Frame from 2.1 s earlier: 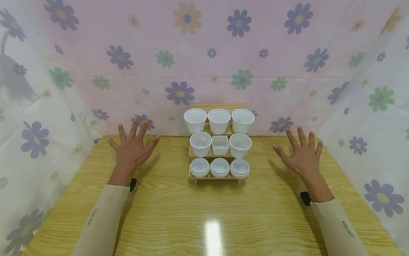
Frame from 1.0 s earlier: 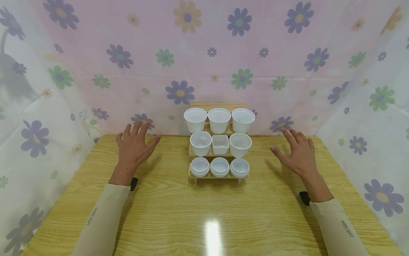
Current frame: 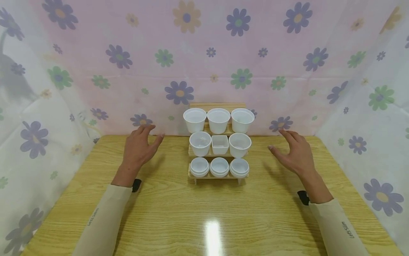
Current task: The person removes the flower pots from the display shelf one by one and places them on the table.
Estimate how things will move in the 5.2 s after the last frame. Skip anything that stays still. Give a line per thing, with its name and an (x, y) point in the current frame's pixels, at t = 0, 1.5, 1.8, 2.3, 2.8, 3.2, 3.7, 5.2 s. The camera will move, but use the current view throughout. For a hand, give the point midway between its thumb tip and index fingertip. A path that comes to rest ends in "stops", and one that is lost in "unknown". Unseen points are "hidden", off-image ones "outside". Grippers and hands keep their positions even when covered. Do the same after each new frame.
left hand: (154, 131) (173, 145) (175, 149) (182, 156) (186, 159) (187, 163) stops
right hand: (271, 140) (259, 150) (256, 154) (250, 160) (243, 168) (239, 172) (239, 174) (238, 175)

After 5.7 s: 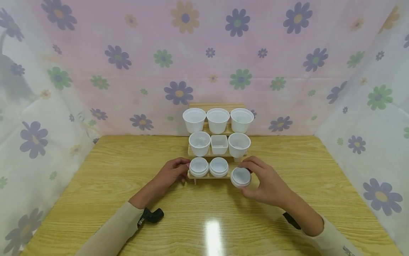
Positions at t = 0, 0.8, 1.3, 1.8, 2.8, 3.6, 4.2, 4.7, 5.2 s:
small round white flower pot: (241, 178) (235, 186) (225, 193) (217, 198) (203, 196) (199, 195) stops
right hand: (235, 179) (229, 187) (220, 195) (211, 198) (197, 197) (192, 196) (195, 196) (201, 195) (210, 182)

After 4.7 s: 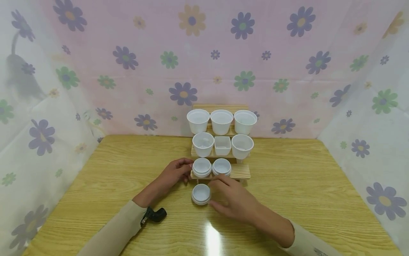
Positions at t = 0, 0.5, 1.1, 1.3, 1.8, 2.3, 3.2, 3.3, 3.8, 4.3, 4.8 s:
small round white flower pot: (222, 168) (222, 168) (222, 168) (222, 168) (221, 168) (222, 168) (223, 171) (223, 172) (225, 177) (223, 183) (224, 189)
right hand: (204, 195) (214, 183) (220, 173) (220, 172) (218, 170) (218, 169) (219, 171) (219, 172) (221, 177) (219, 183) (220, 189)

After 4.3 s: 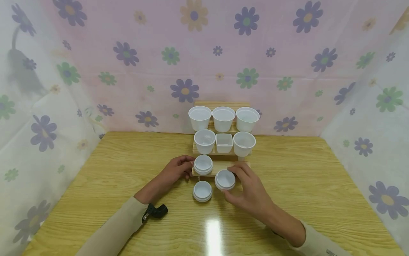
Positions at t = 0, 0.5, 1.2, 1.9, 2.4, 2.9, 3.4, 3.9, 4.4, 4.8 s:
small round white flower pot: (225, 181) (226, 186) (226, 191) (226, 192) (225, 192) (223, 196) stops
right hand: (221, 181) (221, 187) (221, 191) (221, 191) (220, 191) (219, 189) (219, 184) (216, 179) (210, 173) (204, 170)

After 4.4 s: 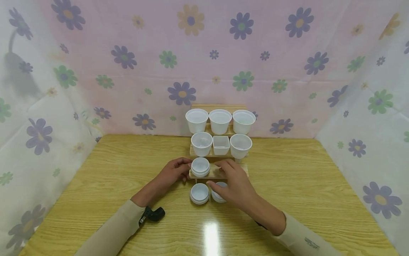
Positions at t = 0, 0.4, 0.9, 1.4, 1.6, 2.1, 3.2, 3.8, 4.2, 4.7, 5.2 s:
small round white flower pot: (200, 167) (200, 167) (200, 167) (200, 167) (201, 167) (202, 169) (206, 172) (216, 173) (224, 176) (231, 179) (237, 183)
right hand: (207, 174) (201, 172) (197, 169) (195, 169) (196, 169) (197, 170) (203, 174) (211, 176) (219, 178) (226, 181) (232, 185)

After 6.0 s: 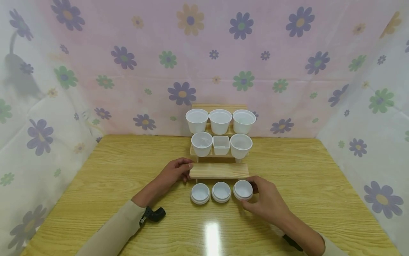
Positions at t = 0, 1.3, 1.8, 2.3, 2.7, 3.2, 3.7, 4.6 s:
right hand: (238, 191) (239, 192) (243, 184) (246, 172) (247, 163) (245, 153) (240, 147) (236, 146)

